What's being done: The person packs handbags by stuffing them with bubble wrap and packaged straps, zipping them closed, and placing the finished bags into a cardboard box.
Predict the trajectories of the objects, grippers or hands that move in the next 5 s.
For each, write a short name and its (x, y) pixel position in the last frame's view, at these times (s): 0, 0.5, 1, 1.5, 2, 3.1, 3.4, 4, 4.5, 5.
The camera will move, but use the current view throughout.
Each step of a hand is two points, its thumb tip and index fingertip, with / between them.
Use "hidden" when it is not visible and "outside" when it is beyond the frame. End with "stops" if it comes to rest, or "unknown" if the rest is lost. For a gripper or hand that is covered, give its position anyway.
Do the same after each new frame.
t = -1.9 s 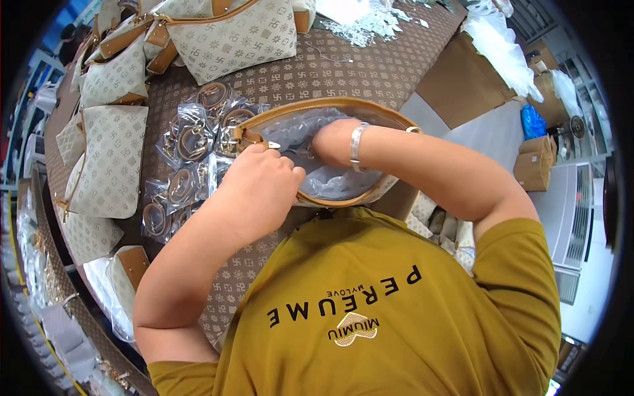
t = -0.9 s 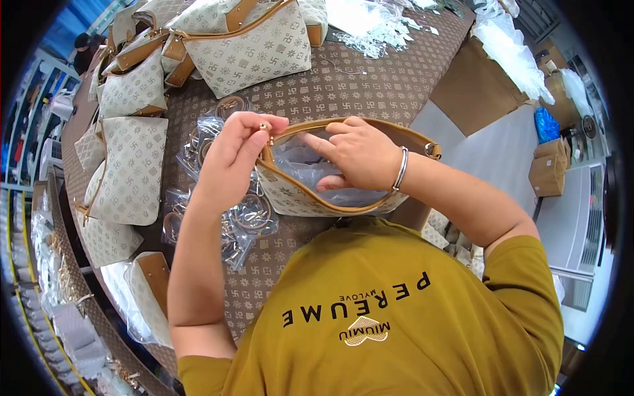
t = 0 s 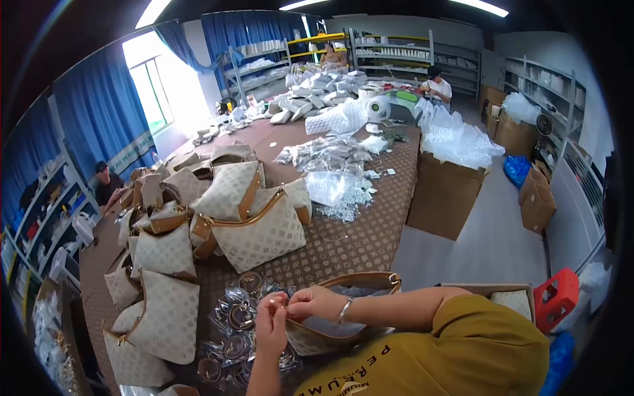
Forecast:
cream patterned handbag with tan trim: (339, 315) (325, 323) (345, 312) (349, 314) (336, 283) (141, 281) (132, 293) stops
left hand: (276, 306)/(281, 303) (246, 300)/(257, 297) (352, 309)/(334, 300) (354, 305)/(333, 299) (321, 302)/(305, 302) (135, 305)/(140, 302) (142, 282)/(135, 284) (373, 322)/(374, 304) (370, 322)/(370, 304) (366, 326)/(367, 307)
right hand: (287, 307)/(286, 313) (338, 306)/(341, 304) (380, 282)/(388, 279) (386, 283)/(381, 273) (387, 278)/(384, 284) (381, 280)/(377, 271) (470, 314)/(472, 312) (442, 375)/(439, 382) (444, 368)/(449, 369) (433, 364)/(434, 362)

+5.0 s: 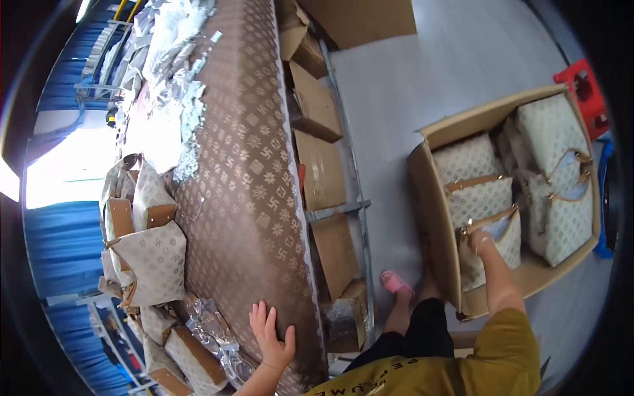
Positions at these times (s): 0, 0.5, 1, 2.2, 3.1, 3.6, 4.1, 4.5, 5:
cream patterned handbag with tan trim: (489, 249) outside (214, 389) (222, 394) (209, 385) (214, 389) (210, 392) outside (215, 394)
coiled brown strap in clear packet: (205, 315) (205, 315) (205, 315) (205, 315) (115, 346) hidden hidden hidden hidden
left hand: (292, 329)/(272, 309) (292, 391)/(237, 360) (247, 394)/(227, 377) outside outside/(212, 374) outside outside outside/(197, 391) outside/(197, 395)
right hand: (471, 244)/(472, 238) outside outside (188, 366)/(189, 347) (103, 363)/(112, 366) (238, 380)/(241, 373) (243, 382)/(219, 360) outside/(200, 376) (235, 390)/(223, 374)

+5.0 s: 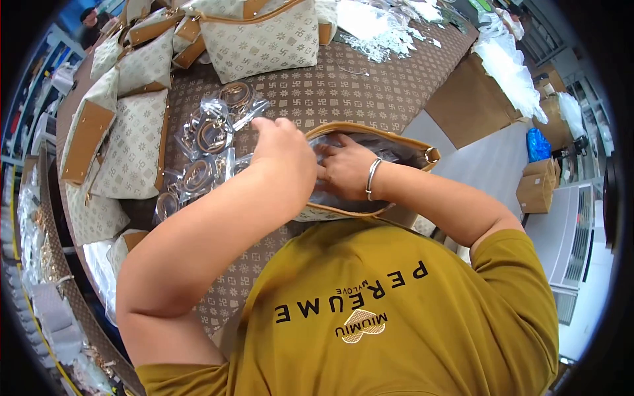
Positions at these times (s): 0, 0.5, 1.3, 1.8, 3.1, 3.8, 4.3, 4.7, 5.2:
cream patterned handbag with tan trim: (355, 175) (342, 174) (333, 170) (333, 165) (349, 173) (338, 170) (338, 173) (339, 172) (345, 171)
left hand: (283, 178)/(278, 164) (282, 156)/(287, 141) (237, 140)/(262, 138) (356, 158)/(351, 123) (367, 183)/(360, 153) (359, 177)/(363, 151) (369, 185)/(370, 159) (364, 185)/(372, 161) (360, 186)/(352, 158)
right hand: (321, 191)/(308, 168) (301, 173)/(290, 163) (293, 155)/(295, 160) (358, 170)/(368, 169) (388, 175)/(395, 174) (379, 167)/(373, 165) (364, 175)/(347, 171) (365, 183)/(357, 176) (450, 168)/(454, 164)

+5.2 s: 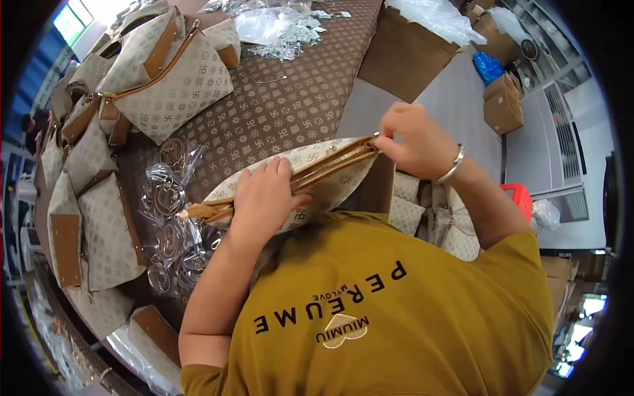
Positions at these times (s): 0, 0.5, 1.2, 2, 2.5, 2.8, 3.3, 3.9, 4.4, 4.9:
cream patterned handbag with tan trim: (292, 183) (282, 164) (248, 160) (254, 151) (84, 306) (98, 294) stops
cream patterned handbag with tan trim: hidden hidden hidden hidden hidden (408, 204) (416, 199) (434, 196) (409, 140) (249, 257)
left hand: (304, 197)/(284, 174) (256, 119)/(237, 102) (241, 167)/(232, 177) (245, 176)/(226, 181) (90, 344)/(97, 331) unknown
right hand: (381, 144)/(385, 137) (320, 118)/(318, 119) (219, 131)/(209, 121) (232, 114)/(217, 100) (364, 123)/(363, 111) unknown

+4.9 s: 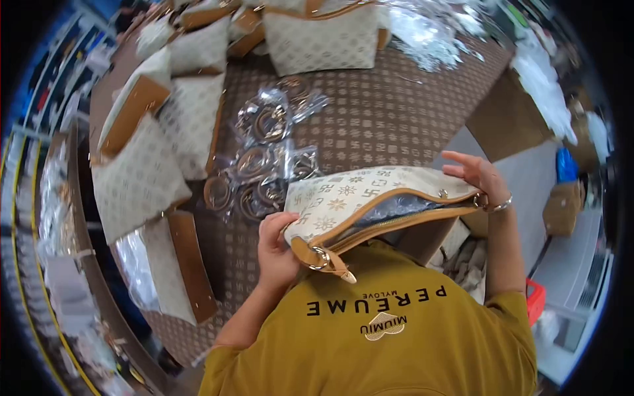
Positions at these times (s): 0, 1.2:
cream patterned handbag with tan trim: (381, 210) (321, 124)
bunch of packaged coiled straps: (266, 150) (302, 112)
left hand: (311, 241)/(294, 216) (289, 209)/(295, 185)
right hand: (484, 158)/(452, 156) (338, 151)/(322, 142)

